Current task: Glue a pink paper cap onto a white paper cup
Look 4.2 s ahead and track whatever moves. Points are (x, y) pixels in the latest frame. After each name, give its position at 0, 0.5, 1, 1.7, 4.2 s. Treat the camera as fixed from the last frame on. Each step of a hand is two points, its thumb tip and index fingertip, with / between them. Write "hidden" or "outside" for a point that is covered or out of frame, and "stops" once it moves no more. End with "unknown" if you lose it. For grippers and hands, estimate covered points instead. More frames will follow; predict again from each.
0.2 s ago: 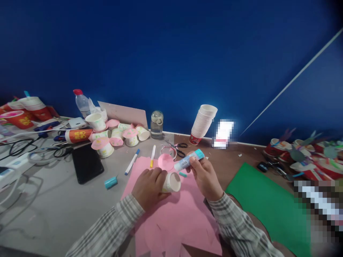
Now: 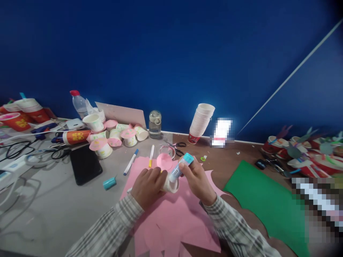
left hand: (169, 188)/(165, 176) (165, 182)/(167, 176) (166, 181)/(169, 176) (167, 188)/(169, 175) (168, 189)/(167, 170)
right hand: (181, 163)/(180, 168) (180, 165)/(186, 168) (176, 170)/(179, 173) (179, 173)/(182, 175) (189, 162)/(187, 157)

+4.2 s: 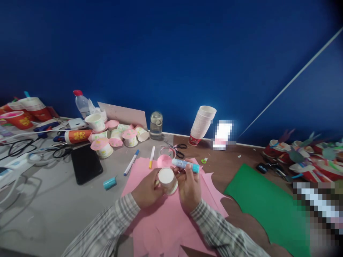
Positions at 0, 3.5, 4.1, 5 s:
blue glue stick: (185, 166) (189, 157) (184, 160) (189, 158)
white marker with green tip: hidden (145, 182) (151, 179) (152, 183)
left hand: (168, 190)/(167, 172) (147, 161)/(145, 153) (145, 163)/(150, 161) (147, 165)/(151, 157)
right hand: (190, 164)/(188, 159) (183, 164)/(189, 152) (181, 179)/(179, 158) (181, 168)/(186, 155)

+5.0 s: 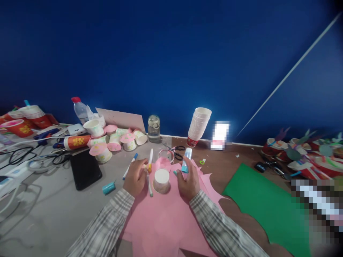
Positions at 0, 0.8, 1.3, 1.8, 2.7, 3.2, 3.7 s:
blue glue stick: (186, 160) (173, 149) (152, 146) (147, 177) (153, 169) (152, 172) (160, 163)
pink paper cap: (163, 164) (163, 158) (142, 168) (141, 169) (146, 164) (146, 166) (146, 168)
left hand: (145, 169)/(149, 160) (144, 165)/(146, 158) (132, 159)/(142, 155) (124, 158)/(145, 156) (146, 168)/(148, 158) unknown
right hand: (179, 171)/(183, 158) (170, 156)/(170, 144) (148, 155)/(149, 140) (143, 188)/(138, 175) (148, 172)/(148, 161) (147, 176)/(147, 165) (157, 165)/(157, 157)

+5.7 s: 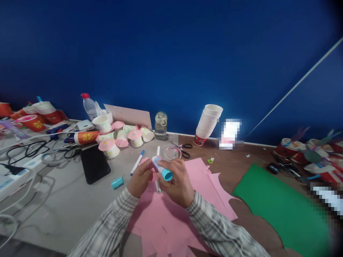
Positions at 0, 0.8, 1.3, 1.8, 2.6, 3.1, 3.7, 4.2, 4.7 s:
blue glue stick: (162, 169) (160, 171) (174, 159) (161, 173) (171, 162) (159, 173) (156, 177) (161, 171) (161, 169)
right hand: (158, 173)/(156, 164) (155, 176)/(152, 167) (172, 161)/(170, 154) (156, 176)/(154, 167) (169, 164)/(166, 158) (155, 176)/(150, 169) (160, 181)/(150, 177) (161, 176)/(156, 168) (161, 174)/(160, 167)

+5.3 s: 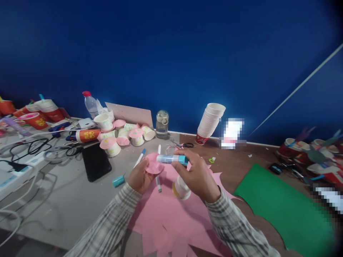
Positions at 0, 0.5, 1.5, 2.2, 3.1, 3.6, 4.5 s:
blue glue stick: (173, 159) (159, 172) (169, 161) (161, 167) (181, 149) (179, 150) (186, 146)
pink paper cap: (154, 164) (153, 164) (157, 166) (159, 162) (156, 162) (156, 161) (160, 155)
left hand: (149, 156)/(154, 154) (141, 154)/(159, 154) (152, 157)/(156, 154) (155, 161)/(155, 153) (153, 160)/(155, 155) (154, 158)/(155, 158) (157, 152)/(158, 152)
right hand: (174, 161)/(172, 155) (158, 175)/(155, 168) (171, 160)/(170, 158) (163, 170)/(159, 163) (183, 152)/(182, 145) (182, 155)/(180, 146) (190, 150)/(190, 147)

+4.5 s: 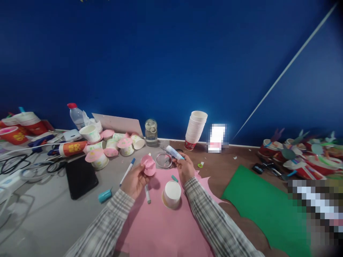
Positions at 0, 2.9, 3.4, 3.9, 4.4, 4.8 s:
blue glue stick: (175, 153) (163, 143) stops
pink paper cap: (148, 165) (153, 174) (153, 171) (149, 167) (146, 166) (151, 169)
left hand: (145, 162)/(146, 162) (151, 173)/(154, 170) (148, 171)/(149, 172) (145, 168)/(146, 170) (142, 166)/(143, 168) (146, 169)/(149, 164)
right hand: (178, 158)/(178, 154) (155, 172)/(154, 164) (152, 241)/(145, 231) (157, 203)/(156, 186) (151, 207)/(148, 190) (168, 177)/(167, 167)

